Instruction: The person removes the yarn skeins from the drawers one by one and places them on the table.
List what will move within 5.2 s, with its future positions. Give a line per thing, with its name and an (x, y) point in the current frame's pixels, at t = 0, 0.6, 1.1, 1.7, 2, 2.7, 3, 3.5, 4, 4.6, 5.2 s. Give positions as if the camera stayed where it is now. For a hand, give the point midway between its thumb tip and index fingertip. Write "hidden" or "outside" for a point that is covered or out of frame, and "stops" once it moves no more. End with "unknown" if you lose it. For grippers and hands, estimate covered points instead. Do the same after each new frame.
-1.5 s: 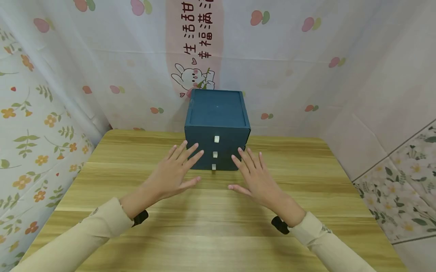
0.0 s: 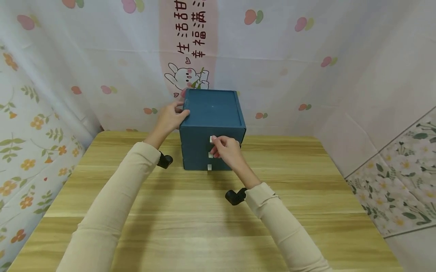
blue top drawer with white tab: (213, 138) (213, 139) (213, 144) (213, 152) (214, 157) (214, 166) (214, 168) (215, 169) stops
right hand: (213, 141) (214, 144) (214, 150) (215, 164) (215, 172) (216, 189) (215, 194) (218, 196) (216, 200) (224, 195) (218, 143)

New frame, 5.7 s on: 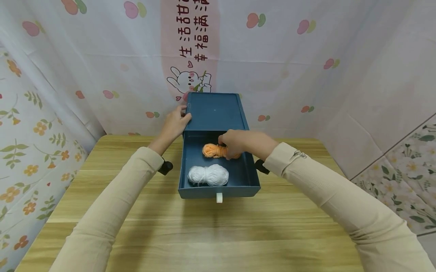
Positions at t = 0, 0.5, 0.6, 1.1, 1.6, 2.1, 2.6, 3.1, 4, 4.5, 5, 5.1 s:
orange yarn skein: (221, 151) (222, 152) (221, 153) (224, 150) (247, 142) (273, 149) (274, 167) (265, 178) (262, 172) stops
right hand: (223, 152) (226, 154) (226, 154) (228, 151) (252, 147) (274, 154) (275, 171) (266, 181) (268, 175) (267, 150) (227, 166) (221, 167)

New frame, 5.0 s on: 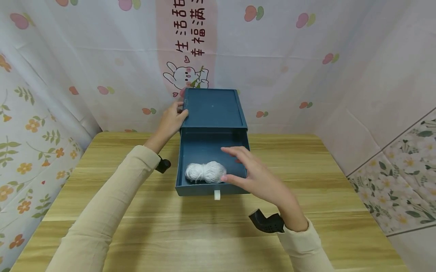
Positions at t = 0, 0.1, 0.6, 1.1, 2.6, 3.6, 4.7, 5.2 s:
white yarn skein: (206, 172) (206, 172) (206, 172) (206, 173) (249, 147) (278, 167) (274, 175) (274, 175)
right hand: (224, 163) (219, 164) (212, 166) (214, 171) (261, 149) (286, 172) (286, 179) (253, 201)

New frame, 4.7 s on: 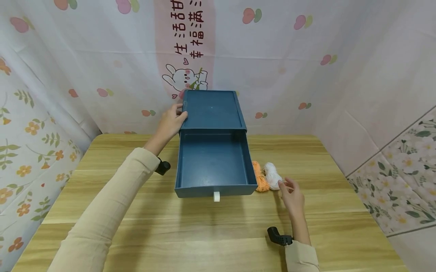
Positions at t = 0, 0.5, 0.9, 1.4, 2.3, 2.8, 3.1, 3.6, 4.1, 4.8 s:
blue top drawer with white tab: (216, 174) (216, 174) (216, 174) (215, 174) (214, 168) (214, 160) (213, 154) (213, 147) (212, 141) (213, 138)
right hand: (285, 179) (252, 202) (221, 206) (218, 205) (216, 196) (216, 180) (216, 171) (215, 160) (213, 149) (215, 156)

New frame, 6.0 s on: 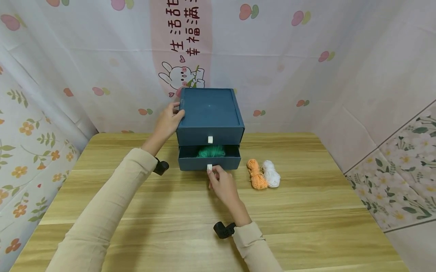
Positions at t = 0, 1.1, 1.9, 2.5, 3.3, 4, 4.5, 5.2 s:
blue middle drawer with white tab: (209, 161) (211, 179) stops
green yarn skein: (211, 153) (211, 153) (211, 153) (211, 153) (208, 187) (210, 182) (225, 170) (263, 158)
right hand: (210, 172) (211, 205) (217, 212) (215, 178) (210, 184) (213, 178) (231, 166) (268, 155)

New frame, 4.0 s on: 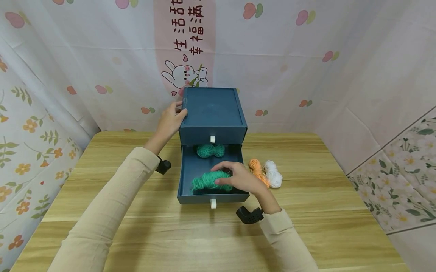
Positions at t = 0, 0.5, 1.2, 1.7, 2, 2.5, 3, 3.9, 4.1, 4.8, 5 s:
green yarn skein: (213, 181) (228, 170) (266, 158) (284, 161) (288, 166) (285, 175) stops
right hand: (215, 178) (233, 166) (271, 155) (291, 159) (297, 165) (292, 173) (291, 169) (248, 137) (228, 142) (213, 155) (214, 155)

